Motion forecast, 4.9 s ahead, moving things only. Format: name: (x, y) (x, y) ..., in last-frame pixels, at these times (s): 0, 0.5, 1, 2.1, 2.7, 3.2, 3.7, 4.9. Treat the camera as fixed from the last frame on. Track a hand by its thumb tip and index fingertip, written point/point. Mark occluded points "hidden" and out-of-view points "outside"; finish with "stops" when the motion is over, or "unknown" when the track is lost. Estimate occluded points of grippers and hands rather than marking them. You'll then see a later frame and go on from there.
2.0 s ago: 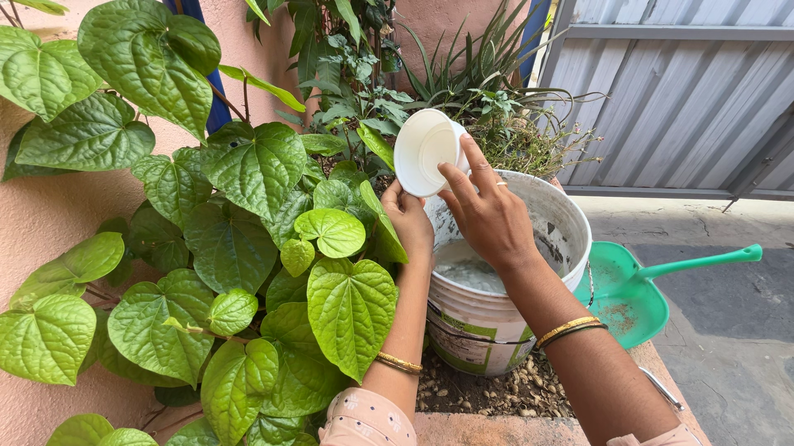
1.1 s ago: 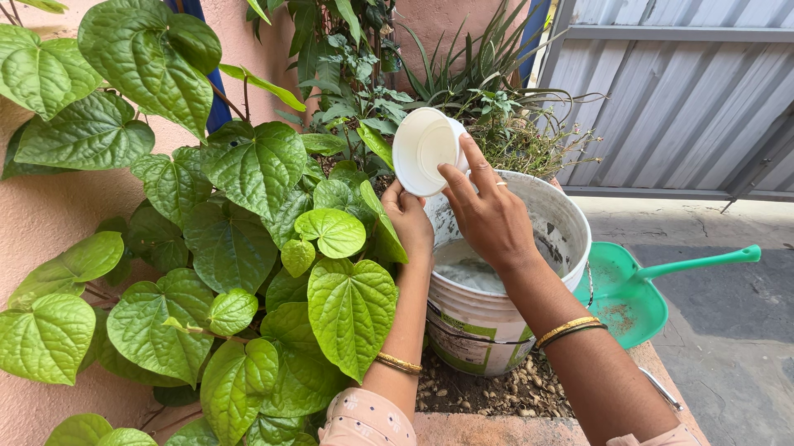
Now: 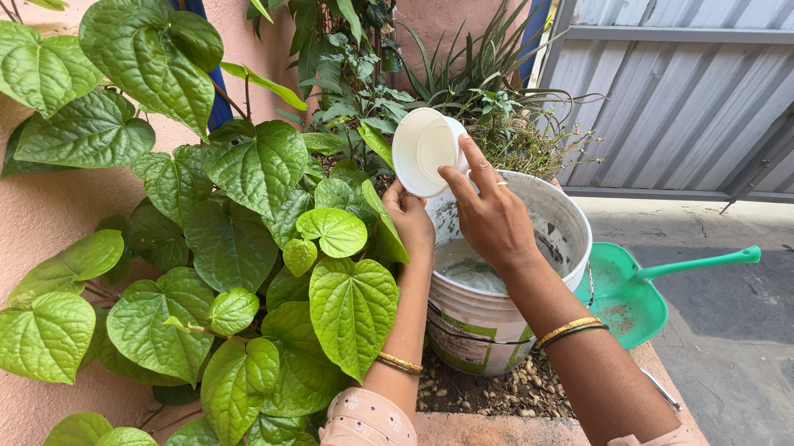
small white plastic cup: (428, 151) (428, 152) (428, 152) (426, 152) (426, 152) (424, 157) (448, 190) (494, 255)
right hand: (462, 193)/(447, 170) (462, 193)/(446, 170) (463, 193)/(447, 171) (461, 203)/(441, 173) (441, 195)/(439, 173) (451, 195)/(449, 161) (483, 194)/(476, 157) (493, 266)/(501, 234)

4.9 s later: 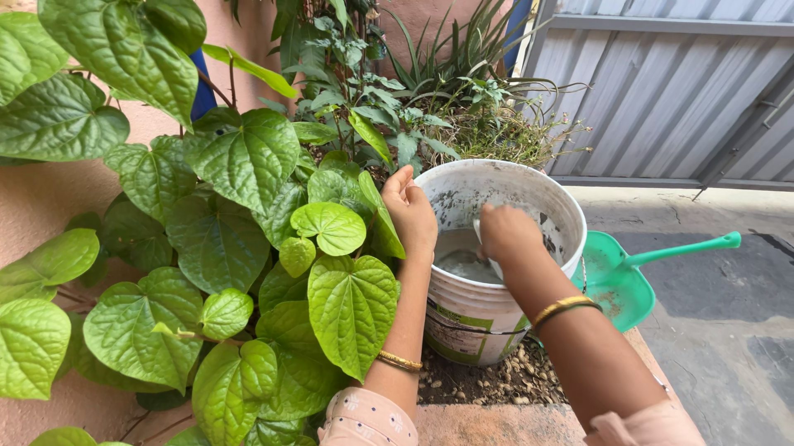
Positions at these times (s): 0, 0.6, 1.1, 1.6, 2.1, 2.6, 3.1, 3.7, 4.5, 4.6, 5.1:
small white plastic cup: (486, 245) (455, 232) (452, 189) (420, 167) (427, 173) (430, 170) (431, 168) (435, 162) stops
left hand: (411, 185)/(407, 165) (412, 186)/(409, 168) (421, 174)/(418, 165) (385, 178)/(376, 163) (390, 176)/(378, 165) (392, 174)/(386, 166) (393, 174)/(385, 167) (394, 174)/(392, 167) stops
right hand: (485, 256)/(493, 225) (480, 224)/(484, 223) (496, 171)/(496, 168) (428, 206)/(449, 170) (430, 202)/(458, 178) (431, 202)/(456, 171) (433, 202)/(455, 171) (435, 197)/(461, 168) stops

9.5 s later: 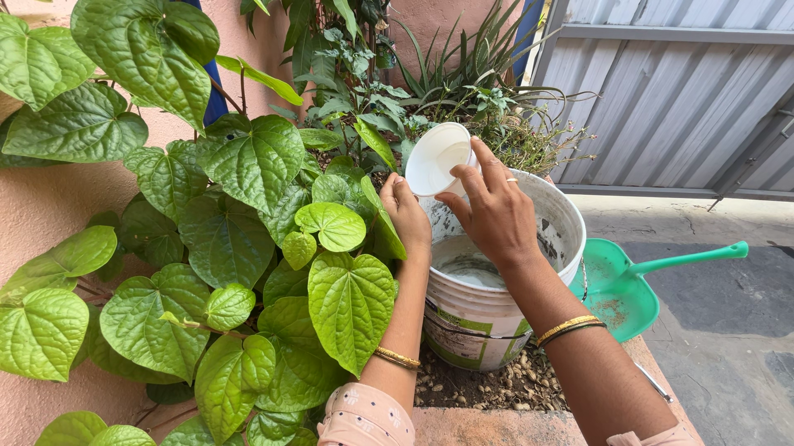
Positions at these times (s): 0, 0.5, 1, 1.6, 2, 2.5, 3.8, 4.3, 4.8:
small white plastic cup: (439, 160) (438, 159) (438, 159) (435, 160) (432, 159) (428, 159) (400, 159) stops
left hand: (397, 180)/(396, 172) (397, 180)/(395, 172) (396, 180)/(396, 172) (396, 182)/(395, 172) (394, 182)/(393, 173) (385, 184)/(390, 175) (353, 195)/(368, 181) (358, 191)/(373, 178) (361, 192)/(371, 179)
right hand: (439, 198)/(458, 173) (438, 198)/(458, 172) (438, 198)/(458, 172) (437, 199)/(456, 174) (434, 201)/(453, 174) (432, 197)/(450, 173) (407, 195)/(423, 170) stops

